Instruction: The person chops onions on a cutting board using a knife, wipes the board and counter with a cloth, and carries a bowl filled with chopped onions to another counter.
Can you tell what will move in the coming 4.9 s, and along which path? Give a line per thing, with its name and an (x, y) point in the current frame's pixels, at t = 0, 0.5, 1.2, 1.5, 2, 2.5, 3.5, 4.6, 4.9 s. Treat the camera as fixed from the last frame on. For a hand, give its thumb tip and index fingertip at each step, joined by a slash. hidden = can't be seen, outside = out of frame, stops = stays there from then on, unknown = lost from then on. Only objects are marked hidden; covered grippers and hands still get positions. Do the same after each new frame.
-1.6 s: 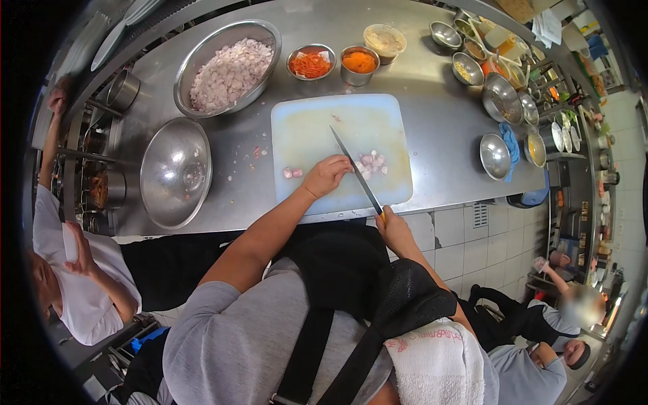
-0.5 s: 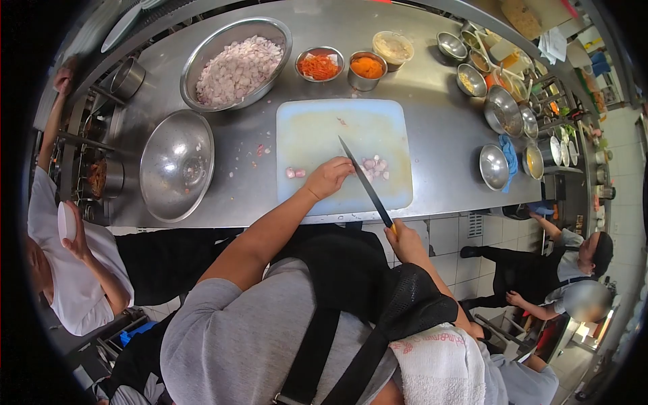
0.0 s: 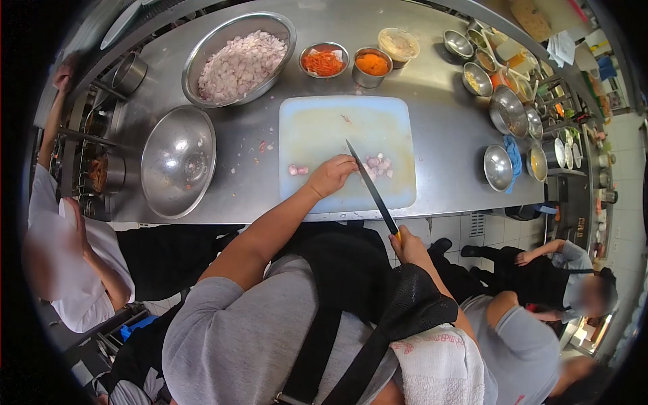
knife with yellow handle: (377, 197) (365, 181) (362, 183) (366, 178) (362, 185) (364, 187) (356, 187) (366, 186) (366, 187)
red onion piece: (303, 170) (303, 170) (314, 166) (342, 164) (343, 163) (339, 155) (343, 162) (349, 164) (349, 164)
left hand: (350, 168)/(356, 166) (351, 169)/(356, 167) (313, 171)/(317, 160) (343, 168)/(342, 158) (342, 166)/(345, 162) (333, 149)/(339, 146) (342, 162)/(346, 162) (346, 168)/(350, 161) (349, 166)/(351, 163)
right hand: (391, 235)/(398, 233) (377, 215)/(384, 215) (373, 219)/(380, 218) (378, 216)/(385, 214) (373, 225)/(382, 223) (369, 227)/(378, 227) (362, 224)/(370, 221) (371, 224)/(379, 227) (374, 226)/(382, 226)

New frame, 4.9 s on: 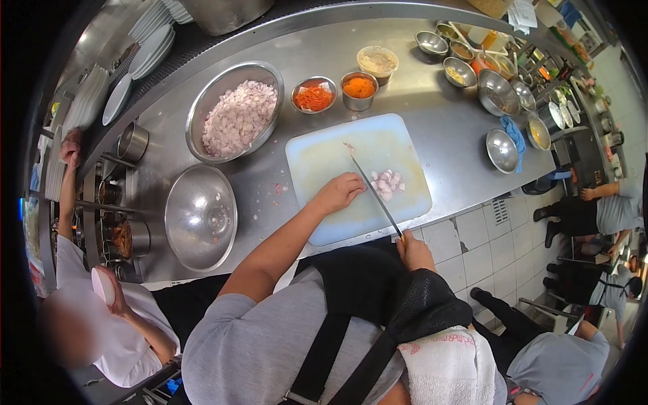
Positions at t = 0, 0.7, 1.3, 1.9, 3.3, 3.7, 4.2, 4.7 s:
right hand: (398, 239)/(406, 237) (395, 233)/(403, 232) (393, 231)/(400, 230) (390, 229)/(398, 227) (390, 233)/(399, 229) (387, 232)/(394, 230) (396, 235)/(403, 236) (394, 241)/(402, 239)

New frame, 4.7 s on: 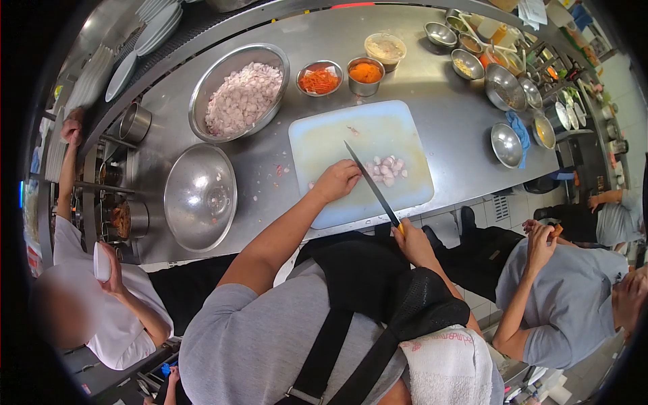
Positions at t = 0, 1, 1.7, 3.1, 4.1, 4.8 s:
red onion piece: (311, 186) (311, 186) (325, 186) (351, 174) stops
left hand: (357, 175)/(360, 173) (356, 176)/(359, 174) (328, 187)/(328, 177) (350, 177)/(351, 175) stops

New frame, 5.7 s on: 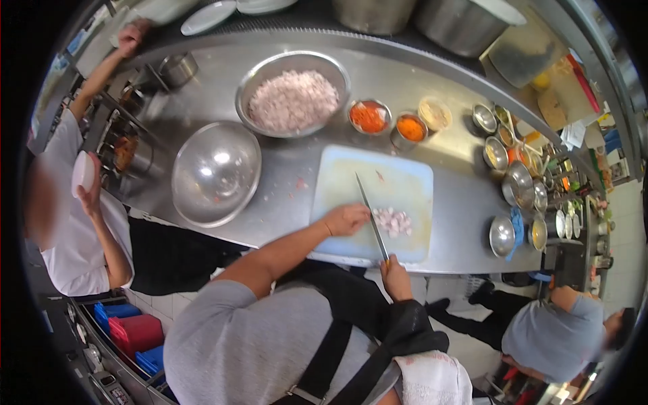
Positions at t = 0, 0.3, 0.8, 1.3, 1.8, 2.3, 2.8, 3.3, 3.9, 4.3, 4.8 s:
knife with yellow handle: (375, 227) (375, 227) (374, 228) (377, 229) (378, 236) (377, 236) (375, 234) (375, 234) (375, 237) (374, 234) (379, 244)
right hand: (383, 263)/(390, 262) (382, 261)/(390, 261) (381, 259)/(388, 258) (382, 265)/(388, 264) (382, 268)/(389, 267) (385, 268)/(391, 268) (382, 267)/(388, 266) (383, 267)/(389, 266) (382, 266)/(388, 265) (379, 264)/(385, 263) (387, 277)/(394, 275)

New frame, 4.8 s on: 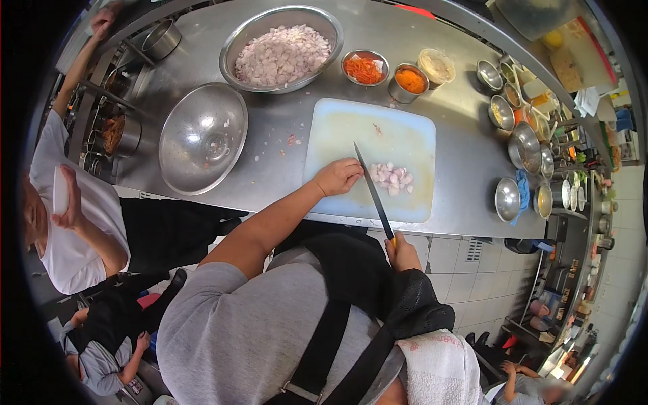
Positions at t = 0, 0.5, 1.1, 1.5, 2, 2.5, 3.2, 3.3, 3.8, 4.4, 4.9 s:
knife with yellow handle: (378, 202) (378, 189) (378, 205) (373, 198) (399, 182) (398, 218) (402, 239) (396, 233) (378, 206) (314, 137) (409, 207)
pile of chopped onion: (391, 177) (391, 177) (391, 177) (391, 177) (391, 177) (401, 179) (405, 183) (403, 186) (398, 174) (275, 32) hidden
left hand: (358, 174)/(361, 171) (358, 175)/(361, 173) (358, 174)/(362, 172) (358, 174)/(361, 172) (362, 173)/(369, 165) (389, 194)/(400, 196) (411, 191)/(419, 172) (411, 193)/(420, 174) (410, 174)/(417, 168) (278, 10)/(276, 1) (298, 14)/(300, 9)
right hand: (387, 238)/(395, 237) (385, 224)/(392, 227) (386, 242)/(394, 239) (381, 232)/(388, 231) (409, 223)/(421, 211) (399, 262)/(415, 252) (385, 264)/(380, 264) (380, 256)/(376, 257) (363, 223)/(360, 227) (328, 186)/(337, 184) (395, 241)/(405, 236)

